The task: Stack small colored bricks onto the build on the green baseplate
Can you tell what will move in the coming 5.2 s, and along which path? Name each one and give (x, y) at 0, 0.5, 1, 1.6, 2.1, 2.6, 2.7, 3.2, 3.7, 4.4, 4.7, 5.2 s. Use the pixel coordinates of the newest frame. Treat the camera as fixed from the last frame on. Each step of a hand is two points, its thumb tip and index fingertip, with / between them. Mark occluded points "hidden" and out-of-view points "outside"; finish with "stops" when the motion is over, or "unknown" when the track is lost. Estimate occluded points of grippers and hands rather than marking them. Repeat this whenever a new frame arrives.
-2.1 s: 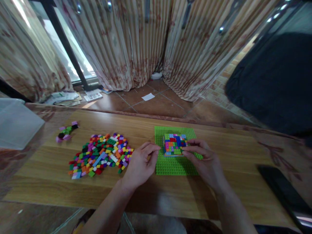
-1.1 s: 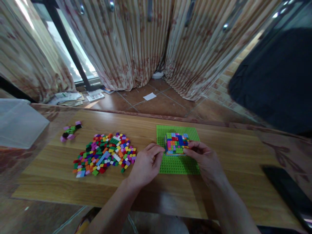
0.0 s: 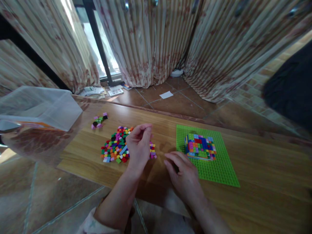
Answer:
small pink brick: (155, 156) (154, 156) (187, 148) (211, 153) (208, 152) (207, 151) (207, 151) hidden hidden hidden hidden hidden
left hand: (151, 128)/(152, 127) (150, 129)/(152, 128) (156, 131)/(157, 130) (166, 133)/(167, 132) (166, 133)/(167, 132) (175, 142)/(177, 140) (177, 144)/(179, 142) (164, 134)/(167, 132) (152, 130)/(155, 129) stops
right hand: (168, 161)/(163, 157) (156, 158)/(155, 158) (190, 150)/(187, 150) (212, 154)/(211, 153) (210, 152)/(212, 151) (207, 152)/(210, 149) (207, 152)/(210, 149) (202, 151)/(203, 150) (159, 158)/(154, 156) (158, 157)/(155, 158) (155, 159)/(151, 157) (154, 159)/(153, 158)

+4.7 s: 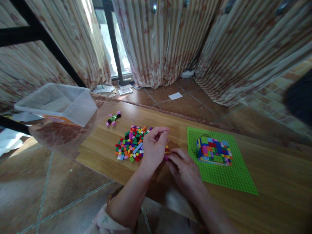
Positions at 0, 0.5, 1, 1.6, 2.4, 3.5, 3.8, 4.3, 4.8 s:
small lilac brick: hidden (167, 158) (179, 150) (197, 148) (200, 149) (196, 147) (196, 146) (198, 147) (204, 152)
small magenta brick: (166, 157) (167, 158) (180, 155) (200, 151) (249, 155) (234, 155) (229, 156) (226, 156) hidden
left hand: (168, 131)/(170, 131) (169, 132)/(172, 132) (178, 138)/(179, 137) (200, 151)/(200, 147) (204, 150)/(200, 147) (201, 148)/(198, 146) (201, 148)/(198, 146) (202, 149)/(199, 147) (209, 155)/(206, 149)
right hand: (168, 161)/(164, 158) (167, 161)/(165, 159) (184, 155)/(179, 151) (197, 152)/(196, 150) (249, 158)/(247, 153) (238, 156)/(233, 155) (231, 153)/(228, 151) (228, 154)/(225, 151) (217, 160)/(214, 151)

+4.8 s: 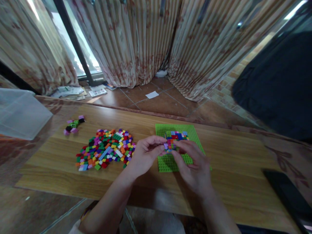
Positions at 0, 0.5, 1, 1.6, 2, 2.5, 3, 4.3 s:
small lilac brick: (166, 146) (191, 145) (188, 150) (185, 149) (185, 149) (185, 148) (185, 148) hidden
left hand: (168, 148)/(168, 143) (169, 149)/(168, 144) (170, 149)/(170, 147) (169, 149)/(170, 147) (169, 149)/(170, 148) (170, 150)/(171, 149) (171, 151)/(171, 149) (125, 132)/(129, 129)
right hand: (177, 151)/(174, 144) (189, 148)/(189, 144) (190, 152)/(188, 149) (185, 151)/(185, 149) (185, 152)/(185, 150) (188, 151)/(185, 152) (187, 151)/(185, 154) (141, 157)/(137, 152)

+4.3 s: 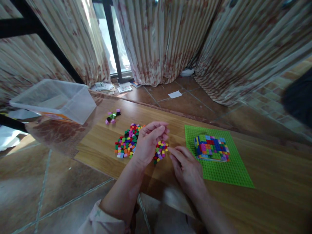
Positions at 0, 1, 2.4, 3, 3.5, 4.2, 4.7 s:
small yellow brick: (167, 150) hidden (226, 152) (224, 151) hidden hidden hidden
left hand: (166, 129)/(168, 126) (181, 135)/(182, 132) (206, 155)/(204, 150) (208, 156)/(206, 149) (206, 161)/(208, 145) (167, 129)/(168, 125) (178, 137)/(178, 134)
right hand: (172, 155)/(167, 149) (248, 147)/(241, 143) (229, 150)/(225, 152) (229, 150)/(225, 152) (254, 146)/(246, 149) (175, 153)/(168, 146) (178, 150)/(174, 149)

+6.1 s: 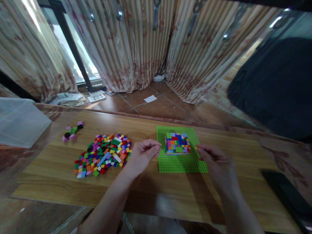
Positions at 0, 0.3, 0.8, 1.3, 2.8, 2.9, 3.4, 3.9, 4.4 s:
small red brick: (197, 148) (189, 150) (189, 150) (189, 149) (194, 148) (196, 148) (194, 150) (190, 149) (189, 149)
left hand: (162, 147)/(162, 148) (163, 148)/(163, 148) (164, 150)/(164, 148) (168, 154)/(170, 149) (168, 154)/(169, 146) stops
right hand: (197, 149)/(197, 147) (191, 152)/(189, 150) (189, 151)/(189, 149) (188, 150)/(190, 148) (196, 148)/(195, 143) (199, 146)/(197, 141) (193, 148)/(194, 150) (191, 147)/(191, 150) (190, 148)/(190, 150)

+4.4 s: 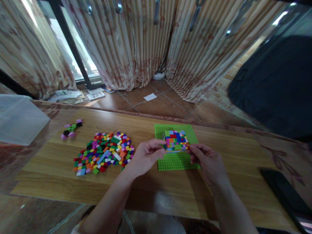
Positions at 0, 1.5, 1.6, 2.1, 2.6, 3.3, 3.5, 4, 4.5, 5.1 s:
left hand: (168, 152)/(168, 145) (168, 153)/(168, 146) (168, 153)/(169, 146) (168, 153)/(168, 144) (166, 150)/(165, 141) (150, 144)/(155, 137) (126, 134)/(129, 129) (91, 132)/(92, 128) (85, 134)/(83, 131) (76, 136)/(72, 132)
right hand: (190, 146)/(190, 148) (189, 144)/(189, 149) (188, 144)/(188, 148) (187, 142)/(187, 146) (196, 141)/(187, 141) (189, 145)/(185, 144) (153, 160)/(150, 158) (129, 166)/(128, 160) (125, 164)/(124, 156) (113, 166)/(111, 156)

